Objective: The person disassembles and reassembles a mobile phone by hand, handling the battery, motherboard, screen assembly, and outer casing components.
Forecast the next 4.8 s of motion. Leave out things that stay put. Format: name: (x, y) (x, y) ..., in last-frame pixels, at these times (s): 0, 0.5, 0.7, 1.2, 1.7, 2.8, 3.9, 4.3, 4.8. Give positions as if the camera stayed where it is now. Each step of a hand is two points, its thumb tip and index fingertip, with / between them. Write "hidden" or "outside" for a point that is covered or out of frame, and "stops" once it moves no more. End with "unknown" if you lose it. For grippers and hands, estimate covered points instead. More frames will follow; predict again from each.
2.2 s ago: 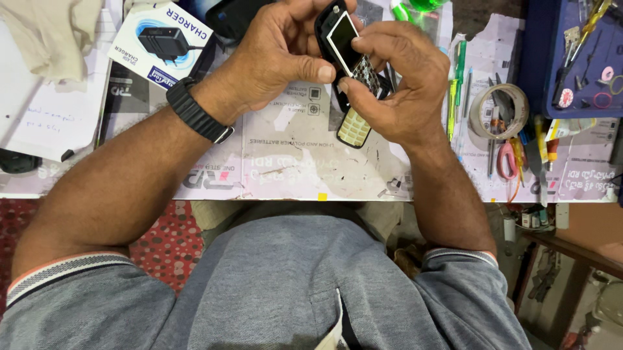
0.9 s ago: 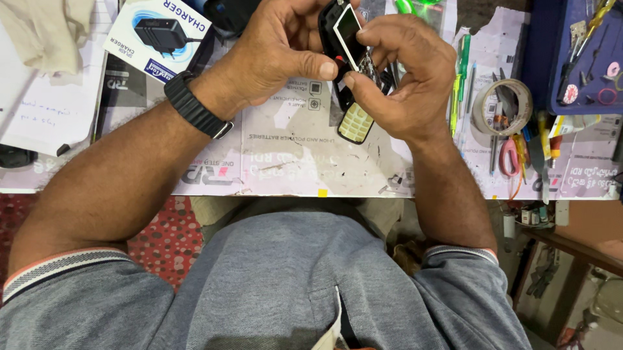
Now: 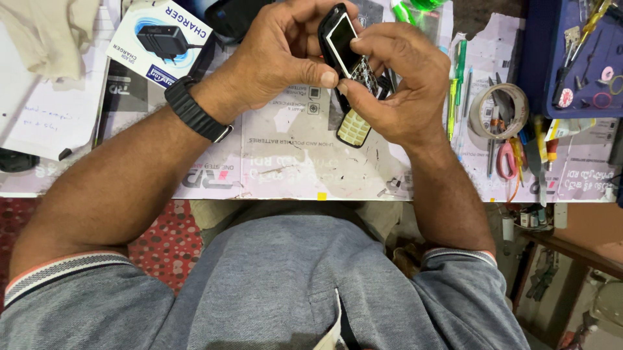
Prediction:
black phone body with screen and circuit board: (350, 54) (350, 55) (352, 54) (336, 54) (328, 50) (337, 42) (330, 43) (336, 54) (355, 39)
left hand: (338, 79)/(350, 21) (340, 81)/(350, 22) (336, 74)/(349, 30) (334, 56)/(332, 44) (324, 48)/(323, 35) (327, 38)/(327, 41) (329, 38)/(328, 29) (324, 25)/(326, 35) (334, 63)/(340, 36)
right hand: (344, 81)/(356, 44) (343, 81)/(355, 44) (341, 77)/(355, 41) (333, 82)/(340, 49) (348, 70)/(348, 44) (353, 60)/(348, 46) (354, 60)/(354, 49) (349, 58)/(352, 53) (370, 40)/(366, 43)

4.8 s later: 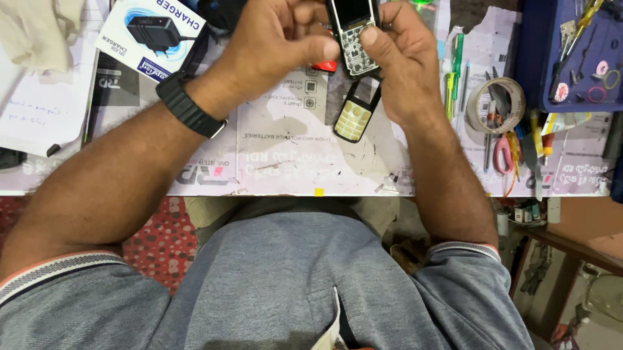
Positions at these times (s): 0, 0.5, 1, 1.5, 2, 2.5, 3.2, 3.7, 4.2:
black phone body with screen and circuit board: (354, 25) (334, 28) (329, 43) (332, 54) (325, 51) (330, 72) (329, 73) (333, 65) (321, 69)
left hand: (332, 51)/(339, 22) (330, 32)/(329, 28) (337, 59)/(344, 38) (333, 70)/(347, 44) (326, 68)/(342, 40) (323, 82)/(327, 79) (316, 70)/(336, 77) (325, 74)/(326, 87) (325, 58)/(331, 74)
right hand: (370, 27)/(365, 30) (355, 45)/(359, 27) (357, 38)/(355, 35) (373, 25)/(361, 31) (383, 25)/(365, 23) (367, 36)/(356, 30) (367, 31)/(371, 54) unknown

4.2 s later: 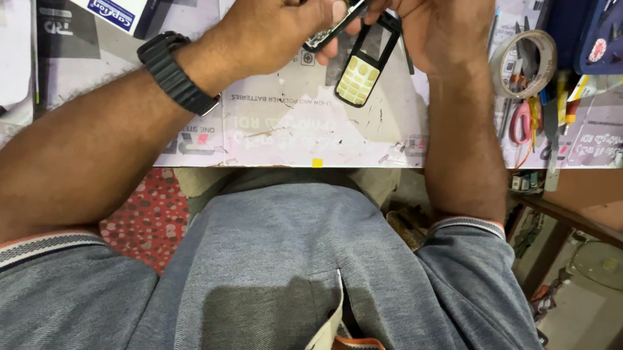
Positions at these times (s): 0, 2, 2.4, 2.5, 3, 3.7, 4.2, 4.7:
black phone body with screen and circuit board: (336, 17) (336, 12) (337, 8) outside outside outside (343, 8) outside
left hand: (342, 2)/(348, 25) (339, 17)/(338, 38) (338, 0)/(342, 15) outside outside outside/(355, 6) outside/(354, 12) (340, 13)/(362, 3)

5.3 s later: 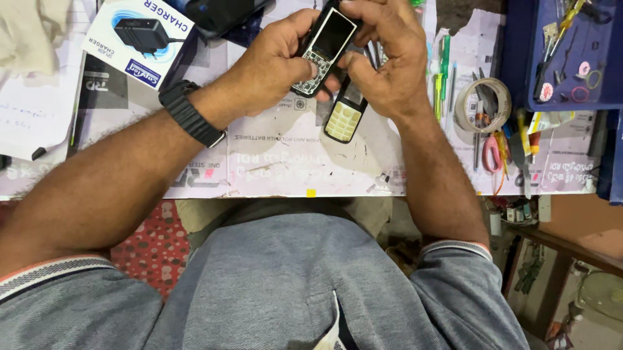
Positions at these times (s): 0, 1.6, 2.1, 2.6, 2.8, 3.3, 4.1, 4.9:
black phone body with screen and circuit board: (322, 52) hidden hidden hidden hidden (299, 44) (298, 53) (311, 61)
black phone front cover with keypad: (349, 109) (342, 107) (340, 102) (343, 98) (354, 92) (352, 70) (358, 67) (337, 74)
right hand: (350, 54)/(351, 11) (336, 116)/(364, 99) (331, 113)/(357, 91) (342, 110)/(362, 96) (357, 100)/(365, 93) (353, 94)/(348, 64) (385, 82)/(366, 37) (358, 90)/(355, 40)

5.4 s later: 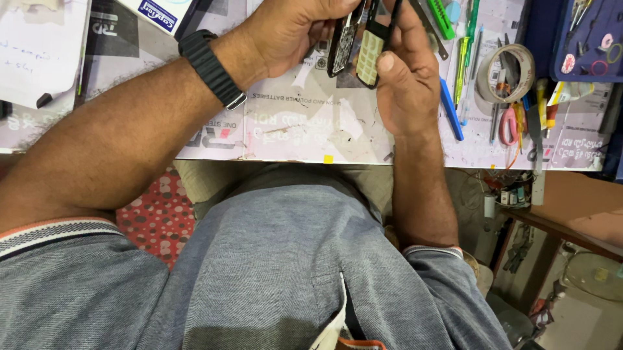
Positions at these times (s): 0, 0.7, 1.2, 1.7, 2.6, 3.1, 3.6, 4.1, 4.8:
black phone body with screen and circuit board: (347, 31) (346, 44) (348, 49) (348, 50) (347, 60) (350, 63) (348, 61) (347, 63) (332, 60)
black phone front cover with keypad: (375, 37) (365, 42) (363, 47) (362, 48) (358, 56) (359, 59) (355, 57) stops
left hand: outside/(353, 13) (356, 18)/(367, 24) (359, 31)/(361, 30) (361, 31)/(372, 28) (361, 37)/(376, 36) (361, 40)/(364, 48) (359, 38)/(361, 47) (357, 35)/(345, 56) (348, 33)/(346, 57)
right hand: (386, 61)/(392, 0) (363, 67)/(383, 5) (357, 72)/(379, 11) (356, 72)/(378, 14) (349, 73)/(370, 20) (354, 76)/(368, 28) (353, 73)/(366, 33) stops

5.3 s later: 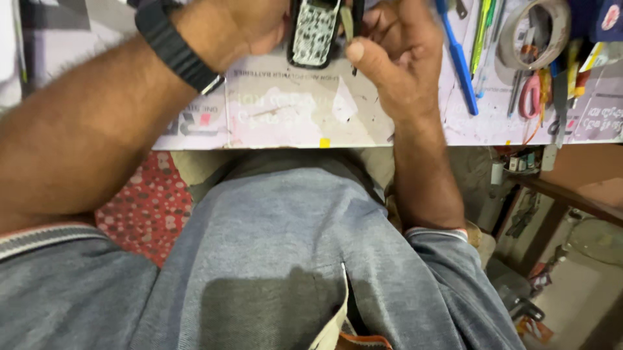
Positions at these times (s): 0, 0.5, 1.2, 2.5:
black phone body with screen and circuit board: (314, 21) outside outside outside
black phone front cover with keypad: (355, 21) (374, 2) outside outside
right hand: (352, 45)/outside (360, 39)/outside (307, 28)/outside (334, 36)/outside

